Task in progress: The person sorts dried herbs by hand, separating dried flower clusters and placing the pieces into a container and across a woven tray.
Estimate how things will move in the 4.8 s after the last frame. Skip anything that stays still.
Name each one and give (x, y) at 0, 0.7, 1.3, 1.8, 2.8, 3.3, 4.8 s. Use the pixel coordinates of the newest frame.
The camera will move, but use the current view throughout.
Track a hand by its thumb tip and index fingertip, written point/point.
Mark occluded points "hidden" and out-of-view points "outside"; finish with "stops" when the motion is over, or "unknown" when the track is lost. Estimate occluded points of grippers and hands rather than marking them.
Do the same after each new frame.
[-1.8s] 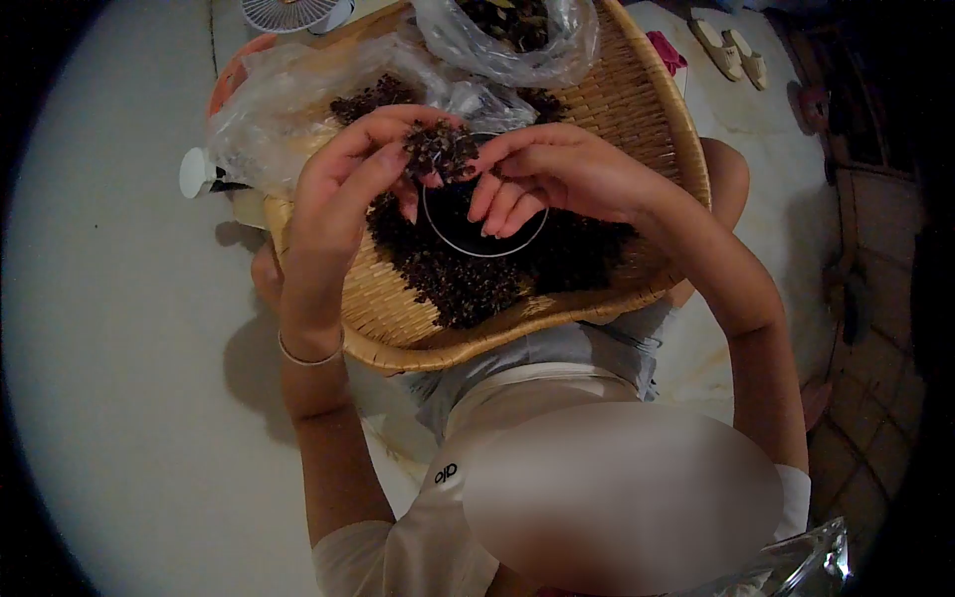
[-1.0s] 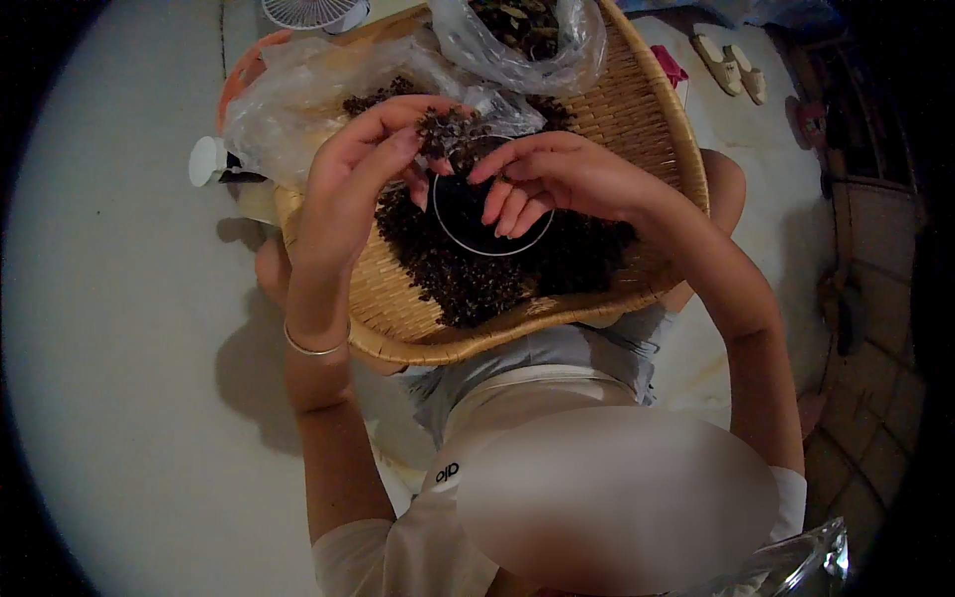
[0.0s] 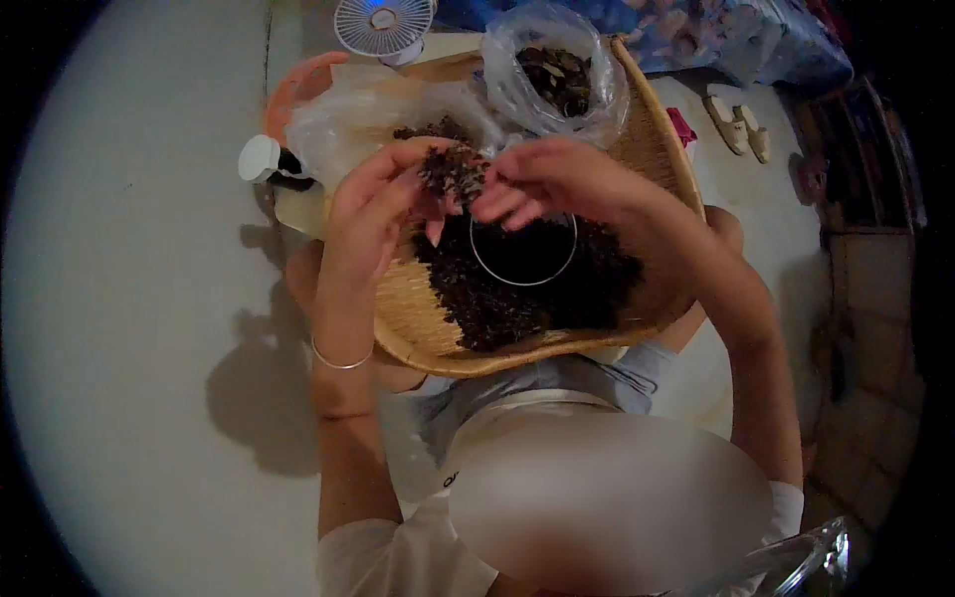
dried flower cluster: (452, 175) (461, 161) (547, 184) (547, 172) stops
left hand: (403, 170)/(441, 151) (422, 164)/(435, 152) (522, 176)/(526, 174) (531, 185)/(527, 157) (523, 182)/(516, 171) (521, 180)/(518, 177) (521, 170)/(520, 174)
right hand: (508, 159)/(480, 183) (498, 121)/(468, 137) (565, 191)/(545, 180) (564, 179)/(543, 169) (561, 168)/(537, 175) stops

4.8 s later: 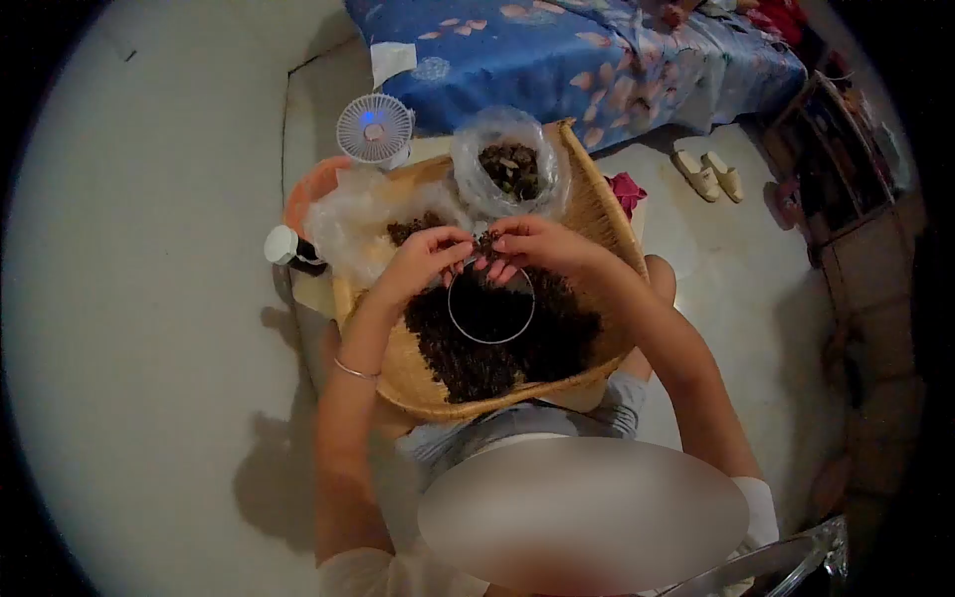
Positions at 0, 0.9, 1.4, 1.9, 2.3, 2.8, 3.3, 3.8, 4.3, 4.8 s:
dried flower cluster: (485, 243) (487, 250) (484, 249) (486, 245) (490, 246) (500, 232) (494, 240) stops
right hand: (497, 242)/(483, 250) (497, 247)/(489, 249) (495, 246)/(485, 249) (501, 239)/(481, 237) (503, 240)/(485, 237) (501, 247)/(485, 218) (497, 255)/(478, 234) (492, 265)/(472, 243) (491, 257)/(479, 244) (497, 253)/(484, 244)

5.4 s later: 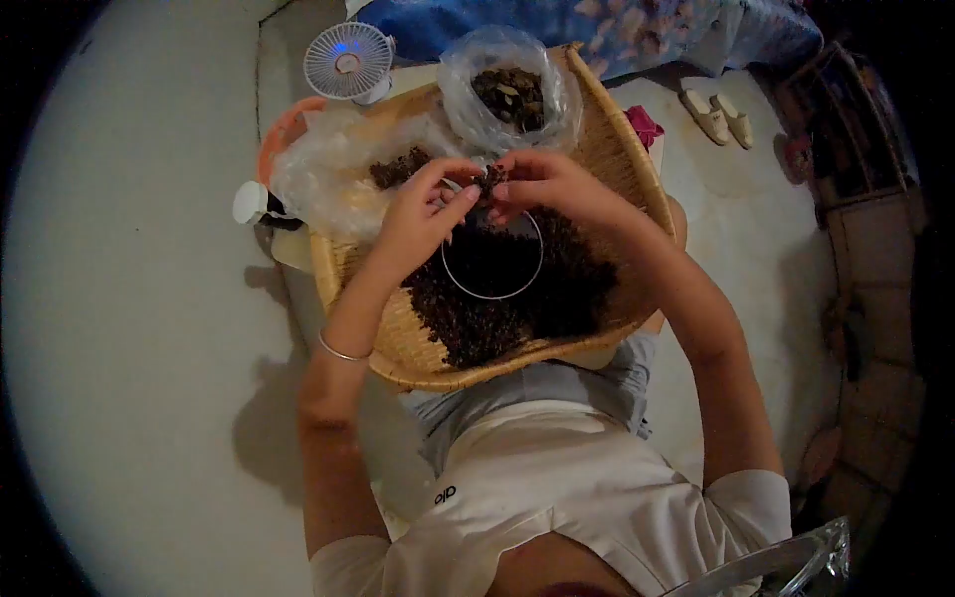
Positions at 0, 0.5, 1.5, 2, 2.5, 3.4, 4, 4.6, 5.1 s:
right hand: (500, 191)/(489, 185) (502, 183)/(493, 188) (502, 191)/(497, 191) (502, 186)/(493, 185) (501, 186)/(494, 178) (501, 194)/(501, 196) (501, 189)/(502, 197) (511, 176)/(497, 195) (514, 169)/(486, 179)

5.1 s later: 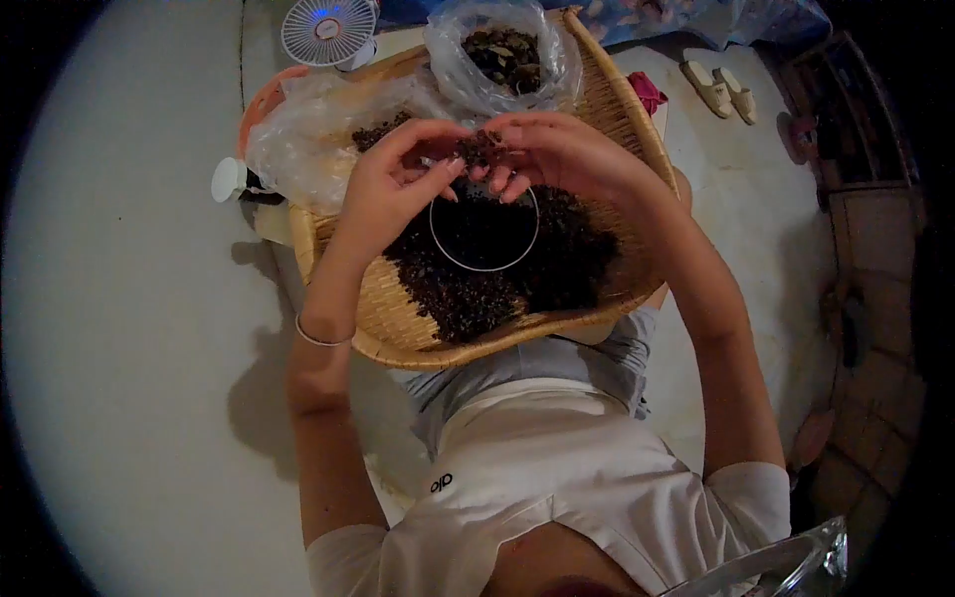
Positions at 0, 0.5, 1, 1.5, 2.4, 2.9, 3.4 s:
dried flower cluster: (479, 149) (475, 146) (473, 149) (476, 151) (477, 146) (420, 114) (342, 121)
left hand: (457, 165)/(464, 134) (449, 156)/(461, 113) (456, 154)/(471, 133) (452, 157)/(463, 136) (464, 167)/(467, 135) (397, 124)/(414, 121) (335, 121)/(342, 119)
right hand: (508, 132)/(476, 143) (502, 152)/(488, 130) (497, 157)/(487, 124) (499, 158)/(486, 126) (494, 157)/(483, 127) (522, 93)/(520, 130) (547, 76)/(526, 88)

